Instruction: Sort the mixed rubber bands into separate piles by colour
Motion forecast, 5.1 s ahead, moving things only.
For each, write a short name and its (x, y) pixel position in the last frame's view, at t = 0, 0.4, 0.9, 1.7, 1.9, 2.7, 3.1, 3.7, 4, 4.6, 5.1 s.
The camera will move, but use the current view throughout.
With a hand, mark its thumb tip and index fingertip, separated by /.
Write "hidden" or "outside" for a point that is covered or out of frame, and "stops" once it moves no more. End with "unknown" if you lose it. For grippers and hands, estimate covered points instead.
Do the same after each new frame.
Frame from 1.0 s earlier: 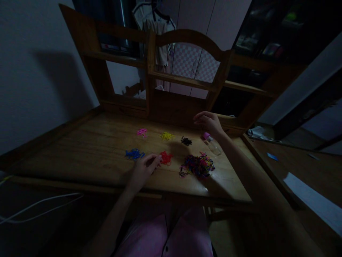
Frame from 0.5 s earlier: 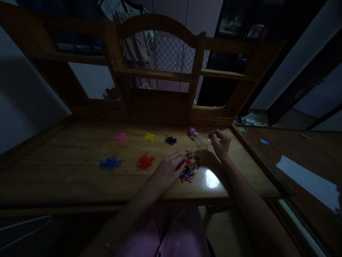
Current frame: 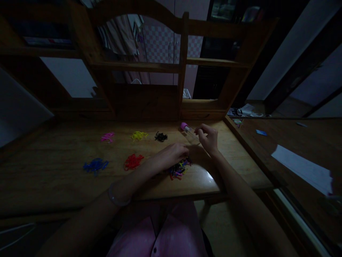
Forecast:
yellow rubber band: hidden (183, 149) (176, 145) (136, 132) hidden hidden hidden hidden hidden hidden hidden
pink rubber band: hidden hidden hidden hidden hidden hidden (175, 147) (175, 149) (175, 150) (176, 153) (179, 152)
left hand: (187, 157)/(189, 158) (183, 151)/(183, 148) (177, 145)/(175, 142) (136, 132)/(138, 130) (148, 135)/(150, 134) (179, 150)/(179, 149) (176, 150)/(176, 147) (179, 157)/(182, 157) (178, 158)/(179, 161) (176, 156)/(176, 155) (180, 155)/(178, 154)
right hand: (199, 131)/(195, 134) (198, 131)/(195, 133) (183, 149)/(178, 146) (185, 157)/(180, 152) (184, 153)/(179, 146) (184, 152)/(183, 149) (185, 157)/(183, 153) (185, 145)/(185, 146) (185, 144)/(185, 145) (184, 145)/(183, 146) (182, 150)/(182, 152)

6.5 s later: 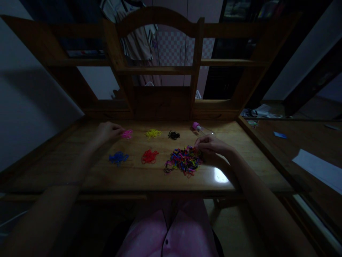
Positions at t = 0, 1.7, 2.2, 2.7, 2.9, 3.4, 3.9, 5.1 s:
left hand: (125, 132)/(123, 131) (183, 162)/(188, 163) (181, 156)/(181, 154) (182, 152)/(183, 152) (183, 152)/(183, 152) (184, 150)/(183, 148) (184, 147)/(185, 144) (168, 170)/(172, 169)
right hand: (196, 147)/(196, 149) (195, 150)/(194, 152) (196, 150)/(194, 151) (192, 146)/(191, 148) (192, 146)/(192, 148) (190, 147)/(189, 147) (188, 146)/(189, 145) (194, 135)/(190, 144)

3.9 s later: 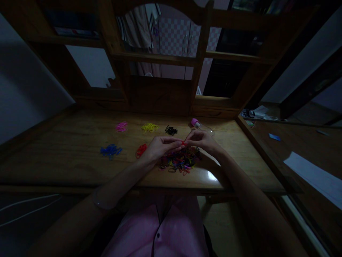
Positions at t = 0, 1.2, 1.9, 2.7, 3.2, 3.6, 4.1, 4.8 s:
red rubber band: hidden hidden hidden hidden hidden (181, 148) (174, 146) hidden
left hand: (182, 144)/(183, 141) (164, 167)/(168, 165) (173, 156)/(172, 156) (178, 161)/(180, 161) (179, 158)/(178, 158) (183, 151)/(181, 150) (176, 149)/(173, 146) (143, 152)/(143, 146)
right hand: (187, 143)/(187, 142) (193, 132)/(189, 140) (194, 131)/(190, 140) (194, 132)/(189, 140) (192, 136)/(189, 142) (186, 153)/(183, 148) (184, 151)/(184, 147) (180, 156)/(179, 155)

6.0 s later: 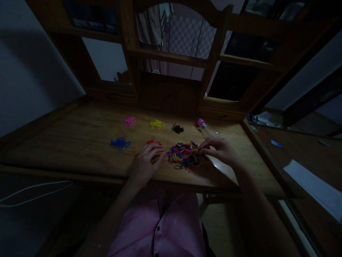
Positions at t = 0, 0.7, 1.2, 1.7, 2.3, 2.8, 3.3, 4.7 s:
small bunch of black rubber bands: hidden hidden (199, 156) (203, 146) hidden hidden hidden hidden
right hand: (200, 153)/(199, 151) (196, 165)/(193, 164) (201, 159)/(200, 159) (205, 148)/(202, 144) (192, 165)/(188, 164) (189, 163)/(187, 163) (191, 158)/(192, 159) (191, 160)/(188, 157)

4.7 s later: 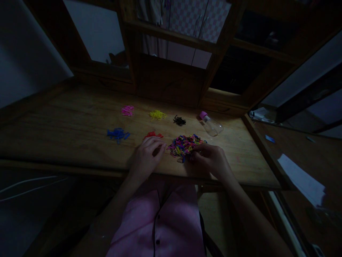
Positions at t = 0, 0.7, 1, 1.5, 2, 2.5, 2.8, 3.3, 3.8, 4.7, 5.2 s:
small bunch of black rubber bands: hidden (196, 138) (184, 122) hidden hidden hidden hidden hidden hidden hidden hidden
right hand: (195, 154)/(192, 151) (197, 138)/(195, 142) (190, 119)/(187, 119) (203, 128)/(198, 125) (194, 149)/(185, 144) (187, 145)/(182, 134) (192, 147)/(186, 134) (189, 150)/(177, 148) (191, 144)/(187, 141) (189, 147)/(181, 145) (193, 144)/(192, 140)

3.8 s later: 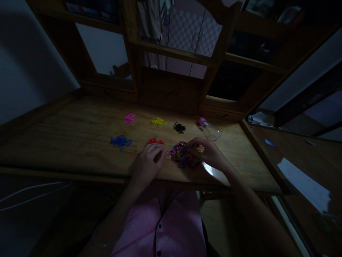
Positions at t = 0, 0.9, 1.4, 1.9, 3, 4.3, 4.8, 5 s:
blue rubber band: hidden hidden (191, 146) (196, 140) (155, 132) hidden hidden hidden
left hand: (165, 151)/(167, 152) (165, 152)/(167, 152) (165, 152)/(167, 152) (165, 151)/(167, 152) (171, 159)/(169, 164) (173, 166)/(172, 172) (174, 164)/(177, 162) (175, 158)/(179, 153)
right hand: (191, 150)/(187, 147) (190, 152)/(182, 151) (193, 150)/(191, 146) (195, 143)/(196, 141) (154, 131)/(159, 130) (126, 126)/(115, 122) (202, 109)/(198, 106) (208, 117)/(204, 115)

